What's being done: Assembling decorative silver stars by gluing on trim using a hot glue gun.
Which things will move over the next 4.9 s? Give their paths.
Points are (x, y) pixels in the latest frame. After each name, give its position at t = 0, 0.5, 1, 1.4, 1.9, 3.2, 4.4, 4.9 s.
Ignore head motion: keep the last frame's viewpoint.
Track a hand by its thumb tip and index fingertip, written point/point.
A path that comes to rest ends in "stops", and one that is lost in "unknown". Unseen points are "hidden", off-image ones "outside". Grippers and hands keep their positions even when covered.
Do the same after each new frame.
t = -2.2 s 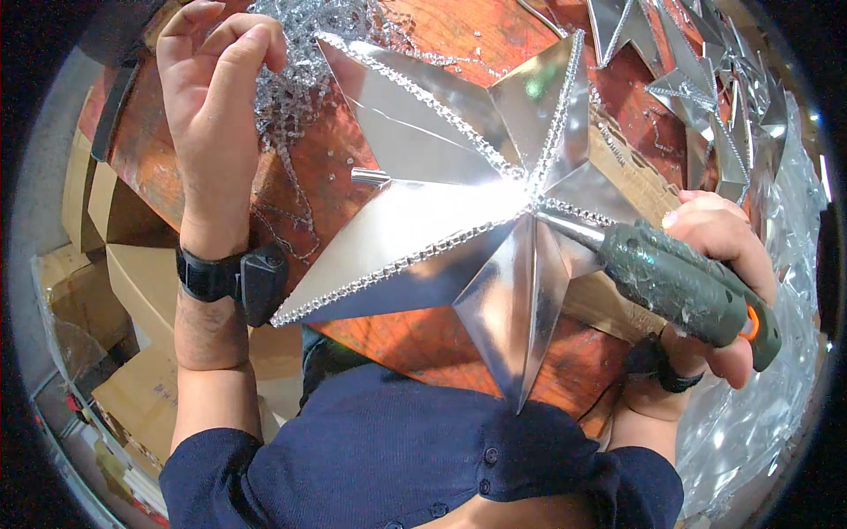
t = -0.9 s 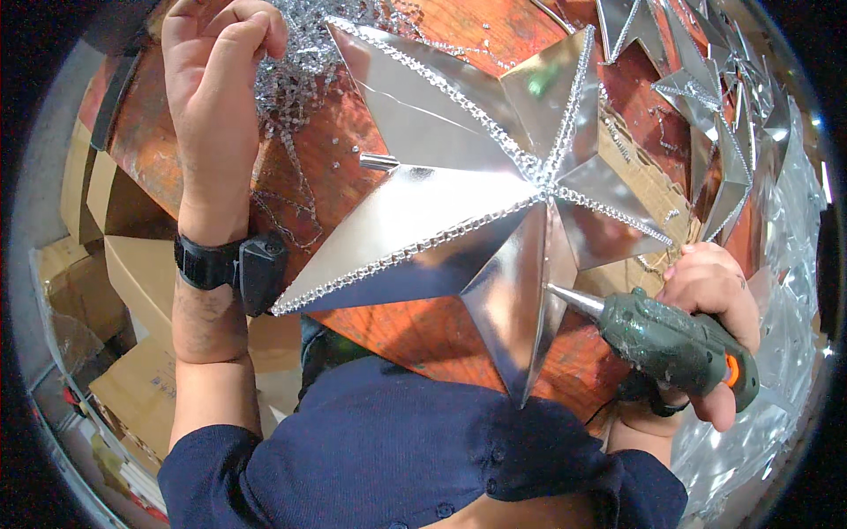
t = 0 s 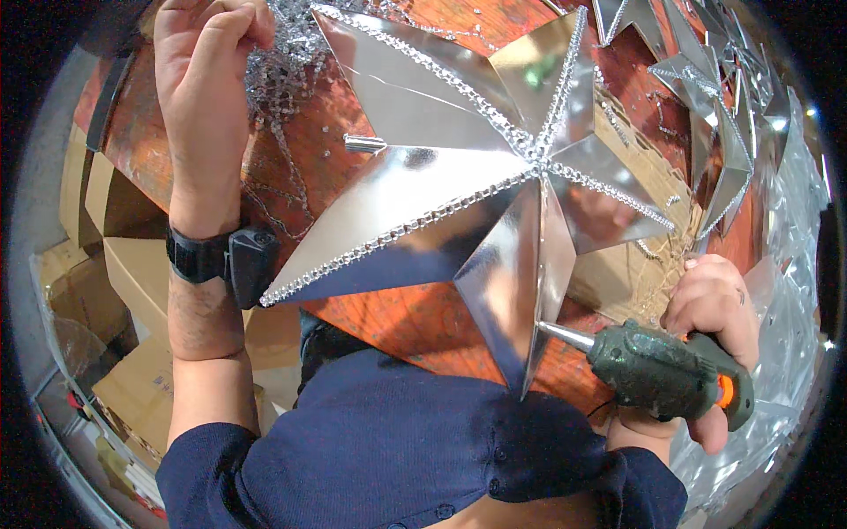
green hot glue gun: (658, 369) (642, 406) (629, 412) (619, 419) (614, 425) (631, 319) stops
large silver star: (539, 164) (539, 164) (539, 164) (539, 164) (539, 164) (553, 130) (535, 157) (535, 157)
silver beaded trim strand: hidden hidden hidden hidden hidden (258, 221) (304, 172) (49, 133)
left hand: (225, 19)/outside (229, 6)/outside outside (243, 6)/outside outside (206, 262)/(215, 248) (302, 237)/(292, 221) unknown
right hand: (670, 495)/(682, 334) (641, 454)/(661, 367) (634, 492)/(654, 372) (626, 505)/(648, 380) (605, 504)/(647, 393) (493, 351)/(588, 234) (650, 414)/(640, 309) outside/(668, 511)

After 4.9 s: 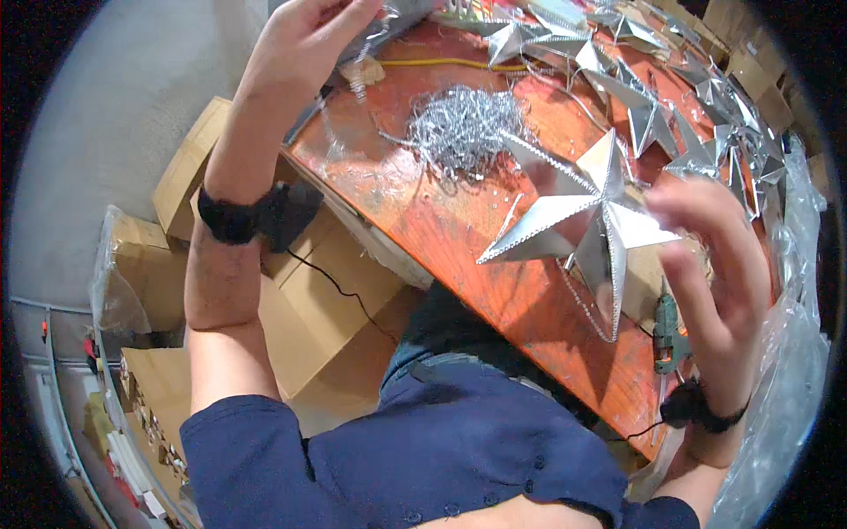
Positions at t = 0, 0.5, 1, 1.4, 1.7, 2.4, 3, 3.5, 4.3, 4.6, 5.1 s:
silver beaded trim strand: (361, 86) (619, 123) (670, 240) (668, 227) (651, 223) (642, 234) (644, 237) (641, 237) stops
left hand: outside/(370, 12) (585, 115)/(586, 119) (608, 202)/(596, 207) (603, 208)/(622, 199) (604, 197)/(619, 184) (593, 203)/(623, 184) (590, 199)/(614, 140) (584, 198)/(598, 123) stops
right hand: (671, 256)/(660, 212) (667, 135)/(629, 127) (737, 269)/(731, 280) (731, 245)/(727, 255) (714, 241)/(712, 252) (699, 252)/(702, 261) (703, 265)/(707, 270) (692, 267)/(693, 274) (693, 266)/(691, 272) (693, 268)/(691, 274) (681, 274)/(678, 273)

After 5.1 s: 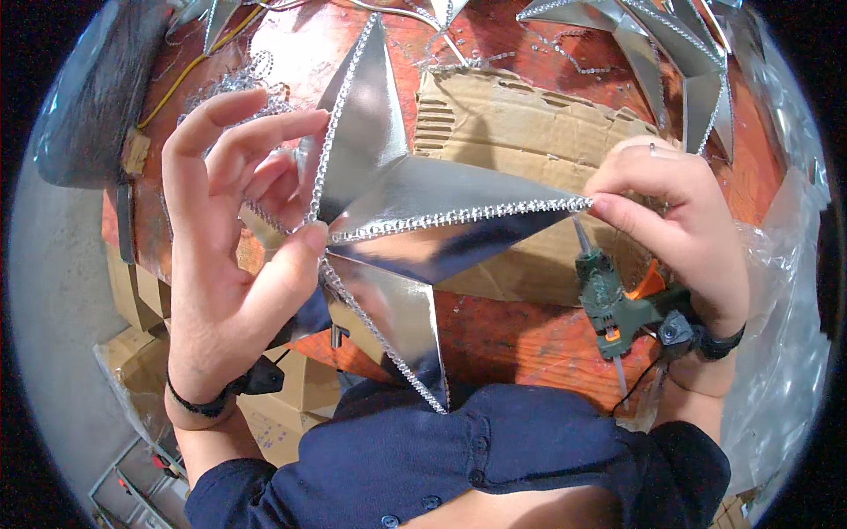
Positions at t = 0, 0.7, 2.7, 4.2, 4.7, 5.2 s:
left hand: (306, 235)/(253, 85) (305, 223)/(275, 89) (312, 212)/(284, 95) (168, 245)/(153, 237) (194, 226)/(177, 212) (189, 234)/(181, 216)
right hand: (605, 213)/(603, 205) (563, 250)/(497, 203) (591, 188)/(589, 195) (778, 99)/(767, 84) (738, 130)/(731, 147) (737, 125)/(765, 112)

